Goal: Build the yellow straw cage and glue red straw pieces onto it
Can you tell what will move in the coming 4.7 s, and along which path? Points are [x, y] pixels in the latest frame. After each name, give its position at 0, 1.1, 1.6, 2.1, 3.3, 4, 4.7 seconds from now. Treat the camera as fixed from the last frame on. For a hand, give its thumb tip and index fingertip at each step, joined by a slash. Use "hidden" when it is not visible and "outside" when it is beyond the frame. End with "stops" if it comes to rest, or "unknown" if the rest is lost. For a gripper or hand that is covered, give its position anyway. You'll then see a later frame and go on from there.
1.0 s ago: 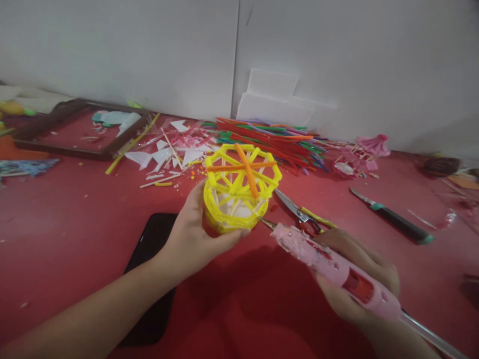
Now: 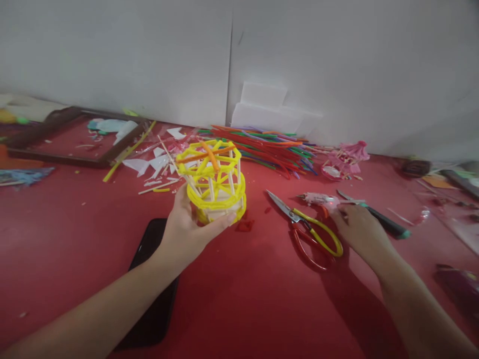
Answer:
yellow straw cage: [213, 182] [216, 183] [227, 187] stops
short red straw piece: [267, 210] [259, 201] [252, 207] [249, 209] [243, 208] stops
left hand: [234, 215]/[210, 184] [234, 217]/[209, 183] [236, 224]/[213, 185] [238, 225]/[214, 184] [242, 224]/[218, 187] stops
right hand: [333, 210]/[336, 218] [265, 203]/[264, 206] [257, 210]/[257, 211] [255, 213]/[255, 214] [254, 218]/[249, 214] [258, 216]/[250, 216] [257, 216]/[249, 220]

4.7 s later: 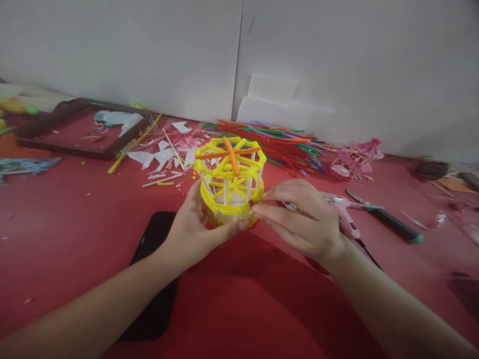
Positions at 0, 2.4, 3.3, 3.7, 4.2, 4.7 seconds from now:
pink hot glue gun: [341, 206] hidden [308, 251] stops
short red straw piece: [251, 203] [224, 215] [232, 224] stops
left hand: [247, 220]/[224, 180] [242, 218]/[216, 176] [239, 221]/[213, 177] stops

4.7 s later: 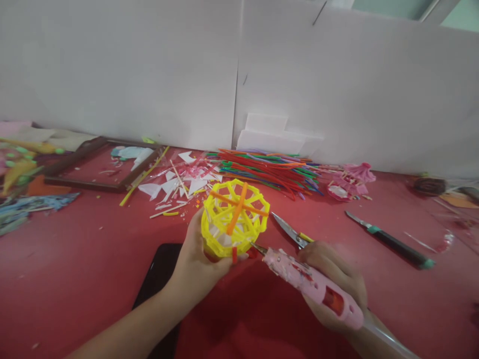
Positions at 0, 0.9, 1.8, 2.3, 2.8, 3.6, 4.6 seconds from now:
yellow straw cage: [234, 219] [216, 210] [220, 210] [224, 210] [228, 214] [233, 215] [231, 216]
pink hot glue gun: [310, 283] hidden [323, 216] stops
short red straw piece: [234, 254] [222, 240] [225, 239] [227, 243] [231, 247] [235, 252] [234, 254]
short red straw piece: hidden hidden hidden [260, 234] [263, 237] [253, 242] [252, 244]
left hand: [242, 249]/[215, 209] [239, 238]/[209, 207] [238, 243]/[208, 206] [241, 243]/[212, 208] [245, 249]/[214, 208] [244, 251]/[214, 210] [243, 252]/[215, 214]

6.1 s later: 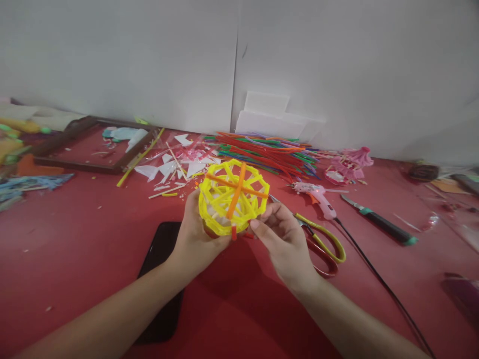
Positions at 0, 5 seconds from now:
short red straw piece: [234, 233] [212, 218]
short red straw piece: [250, 222] [232, 227]

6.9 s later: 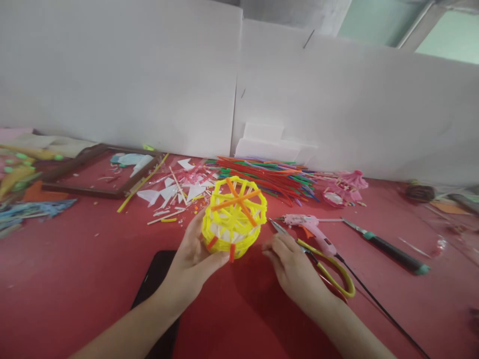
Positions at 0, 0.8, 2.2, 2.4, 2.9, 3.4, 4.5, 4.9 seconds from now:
yellow straw cage: [234, 217] [247, 225] [250, 228] [251, 229] [245, 225] [249, 235] [224, 217] [229, 216]
pink hot glue gun: [311, 226] [311, 226] [311, 226] [311, 226] [311, 226] [311, 226] [323, 208] [330, 280]
short red straw piece: [212, 242] [222, 254] [223, 256] [224, 257] [218, 251] [214, 244] [194, 207] [196, 218]
short red straw piece: [232, 252] [241, 265] [243, 269] [243, 270] [237, 265] [222, 269] [197, 232] [199, 239]
short red straw piece: hidden hidden hidden hidden [265, 254] [253, 282] [216, 248] [224, 256]
left hand: [230, 247]/[213, 206] [239, 257]/[224, 214] [240, 260]/[227, 215] [241, 262]/[228, 215] [236, 259]/[224, 213] [233, 261]/[234, 221] [242, 256]/[235, 224] [237, 250]/[209, 213]
right hand: [269, 249]/[263, 257] [268, 254]/[279, 252] [268, 258]/[276, 250] [270, 259]/[278, 255] [281, 249]/[285, 252] [267, 255]/[266, 256] [321, 224]/[327, 222] [303, 267]/[299, 263]

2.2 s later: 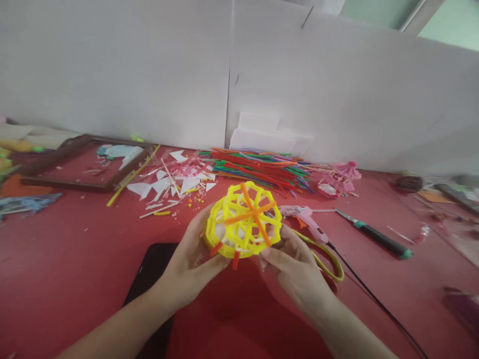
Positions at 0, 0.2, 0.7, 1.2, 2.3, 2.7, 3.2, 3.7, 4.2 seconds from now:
yellow straw cage: [243, 220] [244, 221] [238, 217] [243, 227] [217, 210] [222, 209] [229, 210] stops
pink hot glue gun: [305, 216] [305, 216] [305, 216] [305, 216] [316, 199] [320, 268] [296, 272] stops
short red straw piece: [216, 248] [217, 249] [211, 243] [207, 237] [185, 200] [189, 211] [194, 211] stops
short red straw piece: [236, 260] [236, 261] [231, 256] [216, 261] [189, 226] [192, 232] [196, 234] stops
short red straw piece: hidden hidden [258, 245] [246, 272] [210, 240] [218, 248] stops
left hand: [233, 252]/[220, 208] [234, 254]/[220, 208] [229, 251]/[217, 206] [226, 253]/[227, 213] [235, 248]/[229, 216] [231, 242]/[202, 206] [234, 247]/[213, 210] [232, 244]/[212, 210] [232, 245]/[208, 207]
right hand: [261, 249]/[269, 241] [263, 249]/[271, 245] [274, 240]/[278, 243] [261, 246]/[259, 247] [314, 215]/[319, 213] [295, 256]/[292, 252] [282, 263]/[280, 259] [285, 262]/[282, 261] [287, 256]/[284, 260]

